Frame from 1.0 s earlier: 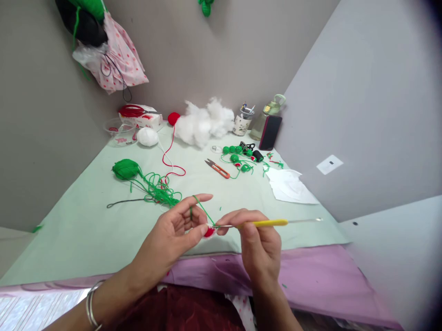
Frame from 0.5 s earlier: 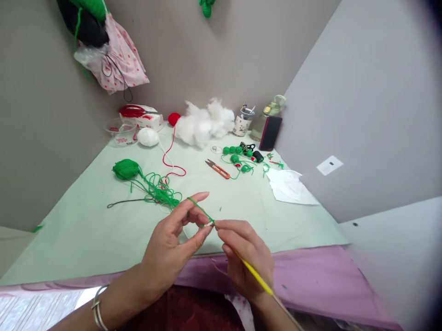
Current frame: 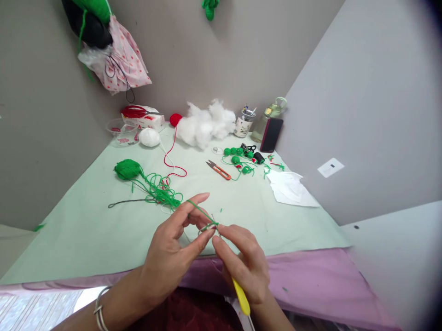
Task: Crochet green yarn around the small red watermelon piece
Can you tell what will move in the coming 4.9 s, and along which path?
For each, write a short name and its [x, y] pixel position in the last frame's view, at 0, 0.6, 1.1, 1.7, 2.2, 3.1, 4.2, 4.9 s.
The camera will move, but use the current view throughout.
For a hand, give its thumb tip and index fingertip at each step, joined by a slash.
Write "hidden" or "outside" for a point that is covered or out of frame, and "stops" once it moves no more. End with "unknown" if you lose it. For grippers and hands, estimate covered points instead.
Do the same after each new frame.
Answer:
yellow-handled crochet hook: [238, 290] [263, 232] [266, 236] [261, 219] [253, 275] [232, 267] [272, 242] [262, 291]
left hand: [210, 230]/[207, 197] [211, 223]/[214, 201] [212, 219]/[218, 205] [213, 227]/[218, 210] [211, 223]/[214, 203] [216, 222]/[217, 201] [214, 225]/[216, 206] [211, 219]/[222, 204]
right hand: [224, 252]/[211, 241] [243, 229]/[231, 231] [237, 226]/[227, 221] [247, 220]/[233, 223] [229, 248]/[217, 237] [224, 233]/[212, 224] [243, 235]/[229, 231] [232, 254]/[224, 242]

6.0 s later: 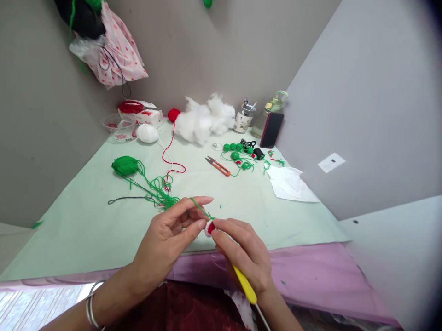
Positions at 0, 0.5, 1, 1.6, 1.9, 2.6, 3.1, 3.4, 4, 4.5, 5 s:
yellow-handled crochet hook: [243, 280] [236, 280] [234, 270] [256, 239] [264, 223] [259, 215] [251, 273] [261, 267] [270, 258] [250, 276] [229, 276]
small crocheted watermelon piece: [210, 227] [211, 223] [211, 223] [214, 229] [203, 220] [210, 228] [209, 221] [211, 224] [209, 239] [208, 226] [211, 226]
left hand: [208, 219]/[211, 200] [213, 223]/[213, 203] [212, 216]/[215, 199] [215, 223]/[216, 198] [209, 214]/[214, 202] [211, 222]/[214, 207] [213, 219]/[213, 201] [205, 209]/[216, 197] [205, 208]/[216, 196] [204, 221]/[209, 204] [211, 221]/[215, 200]
right hand: [223, 245]/[211, 237] [221, 245]/[210, 234] [222, 237]/[209, 228] [224, 226]/[214, 222] [236, 217]/[226, 215] [243, 216]/[231, 220] [225, 242]/[214, 232] [228, 241]/[220, 233] [236, 246]/[221, 240] [224, 241]/[212, 231] [219, 238]/[206, 229]

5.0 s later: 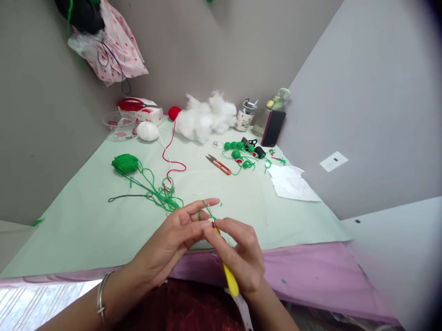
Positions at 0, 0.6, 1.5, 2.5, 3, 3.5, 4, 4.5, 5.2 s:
yellow-handled crochet hook: [230, 276] [250, 248] [258, 214] [261, 221] [267, 223] [249, 218] [225, 200] [157, 166] [120, 207]
small crocheted watermelon piece: [212, 224] [211, 226] [209, 226] [206, 223] [202, 218] [212, 225] [187, 211] [141, 186] [125, 212]
orange thread snips: [219, 165] [219, 165] [219, 165] [219, 165] [219, 165] [219, 165] [219, 165] [214, 160] [158, 214]
left hand: [212, 220]/[216, 199] [214, 219]/[213, 195] [209, 217]/[214, 203] [210, 213]/[213, 195] [210, 211]/[214, 201] [214, 217]/[216, 203] [187, 193]/[184, 195] [145, 181]/[142, 178] [120, 185]/[121, 192]
right hand: [219, 237]/[207, 228] [221, 228]/[211, 219] [244, 215]/[232, 219] [239, 219]/[227, 218] [238, 218]/[227, 214] [229, 215]/[220, 214] [190, 214]/[190, 204] [208, 163]/[210, 157] [161, 207]/[149, 237]

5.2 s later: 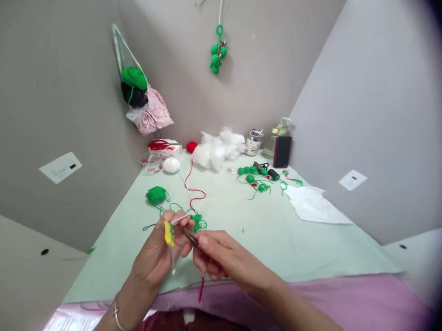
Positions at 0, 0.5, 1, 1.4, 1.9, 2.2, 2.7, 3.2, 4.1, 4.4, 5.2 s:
yellow-handled crochet hook: [169, 234] [164, 262] [173, 255] [175, 234] [217, 183] [219, 191] [237, 179] [233, 184] [301, 217] [295, 217] [247, 209]
small crocheted watermelon piece: [173, 238] [173, 241] [177, 233] [178, 215] [199, 186] [201, 196] [226, 184] [222, 192] [269, 209] [255, 215] [228, 203]
orange thread snips: [194, 240] [186, 247] [183, 238] [182, 224] [228, 193] stops
loose tangle of green yarn: [196, 222] [196, 222] [196, 222] [196, 222] [196, 222] [196, 222] [214, 206] [211, 207] [223, 246] [219, 221] [213, 207]
left hand: [170, 216]/[168, 221] [176, 223]/[167, 231] [181, 210]/[171, 224] [181, 195]/[170, 212] [201, 176]/[198, 183] [205, 192]/[203, 199] [202, 202]/[203, 191] [212, 204]/[212, 195] [226, 243]/[235, 265] [216, 220]/[219, 228] [218, 208]/[216, 206]
right hand: [200, 233]/[190, 261] [191, 249]/[195, 271] [190, 232]/[193, 258] [194, 207]/[191, 231] [207, 190]/[209, 177] [201, 194]/[199, 193] [229, 179]/[231, 184] [225, 186]/[227, 191] [274, 204]/[273, 196] [262, 207]/[257, 207] [227, 203]/[226, 207]

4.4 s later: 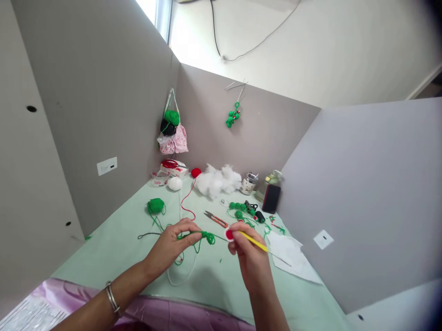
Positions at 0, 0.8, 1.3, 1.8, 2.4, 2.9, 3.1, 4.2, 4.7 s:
yellow-handled crochet hook: [254, 242] [227, 233] [225, 236] [226, 235] [254, 220] [246, 230] [245, 246] [245, 261] [251, 250]
small crocheted watermelon piece: [229, 234] [213, 225] hidden hidden [238, 212] [225, 223] [222, 238] [222, 253] [217, 249]
loose tangle of green yarn: [203, 238] [200, 227] [201, 230] [201, 228] [154, 203] [164, 219] stops
left hand: [202, 232]/[202, 240] [205, 226]/[204, 225] [204, 226]/[206, 228] [194, 226]/[196, 227] [145, 194]/[137, 196] [199, 213]/[210, 204] [202, 201]/[218, 215] [222, 247]/[223, 232] [220, 246]/[220, 231]
right hand: [234, 229]/[232, 229] [213, 224]/[211, 227] [212, 227]/[207, 226] [215, 225]/[214, 227] [241, 209]/[240, 209] [228, 220]/[228, 218] [228, 232]/[229, 231] [228, 251]/[225, 246] [242, 247]/[232, 249]

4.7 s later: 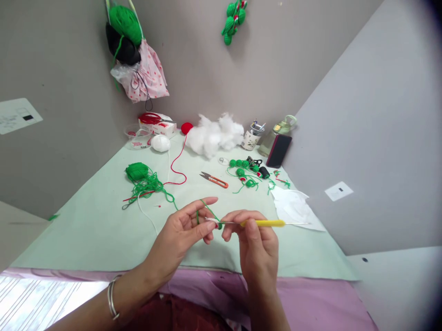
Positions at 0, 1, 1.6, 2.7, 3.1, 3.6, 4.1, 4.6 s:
yellow-handled crochet hook: [262, 223] [233, 262] [261, 219] [269, 240] [263, 240] [254, 231] [271, 243] [260, 233]
right hand: [248, 219]/[235, 223] [228, 231]/[217, 224] [248, 216]/[233, 220] [243, 227]/[230, 226] [233, 227]/[222, 224] [237, 223]/[227, 222] [243, 232]/[230, 228] [238, 226]/[227, 224]

